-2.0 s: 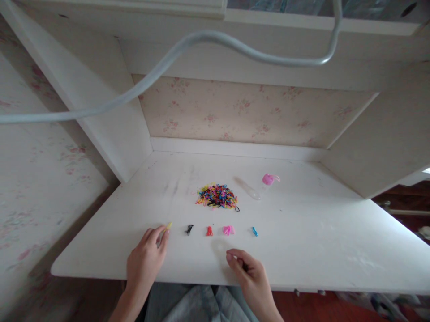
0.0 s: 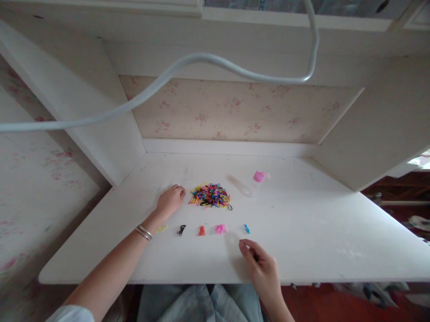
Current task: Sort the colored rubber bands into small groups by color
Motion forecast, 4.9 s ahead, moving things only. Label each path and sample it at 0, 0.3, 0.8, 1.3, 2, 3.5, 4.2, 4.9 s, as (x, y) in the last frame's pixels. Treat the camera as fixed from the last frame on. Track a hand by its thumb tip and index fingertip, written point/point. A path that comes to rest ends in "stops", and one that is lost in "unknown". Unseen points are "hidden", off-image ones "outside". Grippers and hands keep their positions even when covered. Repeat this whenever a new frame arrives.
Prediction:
yellow rubber band: hidden hidden hidden hidden hidden hidden (208, 209) (216, 214)
pink rubber band: hidden (189, 200) (221, 228) hidden hidden hidden hidden hidden
left hand: (184, 192)/(184, 194) (188, 200)/(189, 200) (215, 229)/(218, 232) (191, 231)/(193, 229) (170, 238)/(172, 235) stops
right hand: (241, 246)/(239, 245) (241, 246)/(238, 244) (241, 247)/(237, 247) (237, 247)/(234, 246) (226, 239)/(222, 238) (212, 219)/(215, 221) (211, 210)/(211, 213) (229, 219)/(226, 222)

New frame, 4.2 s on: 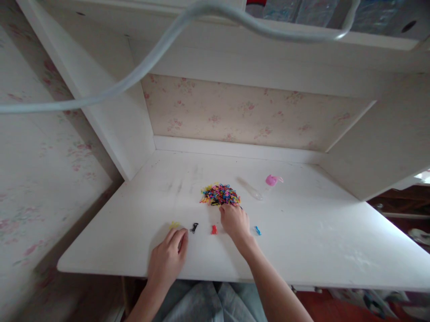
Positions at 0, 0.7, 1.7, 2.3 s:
yellow rubber band: (221, 208) (229, 214) stops
right hand: (223, 209)/(222, 213) (243, 219)/(238, 223) (248, 237)/(244, 240) (248, 238)/(243, 240)

